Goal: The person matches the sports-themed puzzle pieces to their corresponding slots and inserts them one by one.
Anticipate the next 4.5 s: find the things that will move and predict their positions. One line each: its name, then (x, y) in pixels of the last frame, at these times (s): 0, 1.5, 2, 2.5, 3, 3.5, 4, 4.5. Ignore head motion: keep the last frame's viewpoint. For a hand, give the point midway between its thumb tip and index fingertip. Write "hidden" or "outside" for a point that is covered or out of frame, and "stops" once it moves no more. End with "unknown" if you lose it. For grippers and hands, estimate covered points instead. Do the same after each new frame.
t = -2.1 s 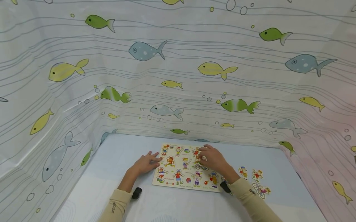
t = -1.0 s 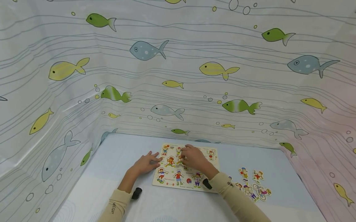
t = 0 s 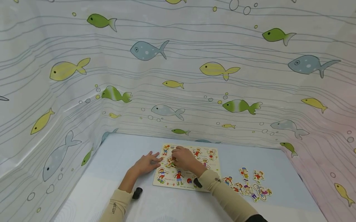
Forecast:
right hand: (170, 163) (168, 163) (168, 163) (171, 161) (174, 161) (180, 162) (184, 164) (191, 166)

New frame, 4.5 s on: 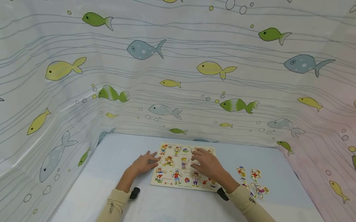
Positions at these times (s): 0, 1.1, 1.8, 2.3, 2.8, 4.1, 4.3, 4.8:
right hand: (188, 165) (208, 165) (220, 165) (228, 164) (234, 166) (239, 174) stops

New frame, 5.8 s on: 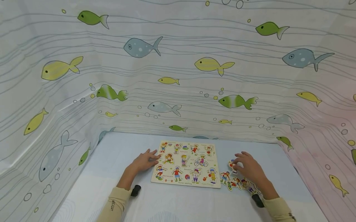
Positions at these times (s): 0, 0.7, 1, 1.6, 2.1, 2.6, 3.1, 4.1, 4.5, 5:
blue-capped child puzzle piece: (234, 166) (227, 169) (223, 171) (216, 174) (214, 176) stops
right hand: (230, 168) (223, 170) (220, 171) (214, 175) (211, 176) (209, 177) (209, 177) (211, 175) (216, 172) (224, 170)

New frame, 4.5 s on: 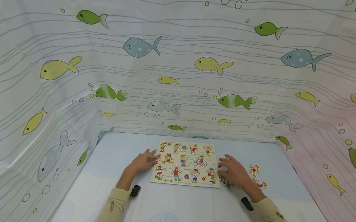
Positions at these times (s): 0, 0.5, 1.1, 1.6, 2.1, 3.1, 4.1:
right hand: (216, 172) (223, 170) (232, 169) (238, 170) (246, 169) (251, 170) (253, 171)

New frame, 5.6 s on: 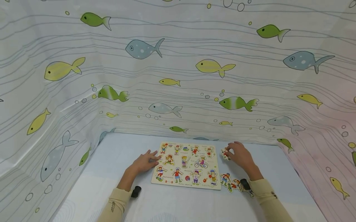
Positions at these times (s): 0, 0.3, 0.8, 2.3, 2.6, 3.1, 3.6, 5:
red-shirted soccer player puzzle piece: (226, 154) (220, 153) (212, 152) (196, 151) stops
right hand: (224, 154) (217, 152) (208, 151) (193, 150) (192, 150) (191, 150) (192, 150) (201, 152)

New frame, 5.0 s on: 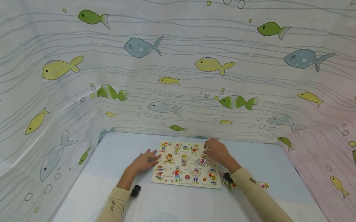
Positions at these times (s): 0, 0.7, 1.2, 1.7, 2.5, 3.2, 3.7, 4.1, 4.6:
right hand: (201, 152) (205, 159) (209, 164) (213, 167) (219, 173) (221, 179) (222, 180) (222, 180) (224, 178)

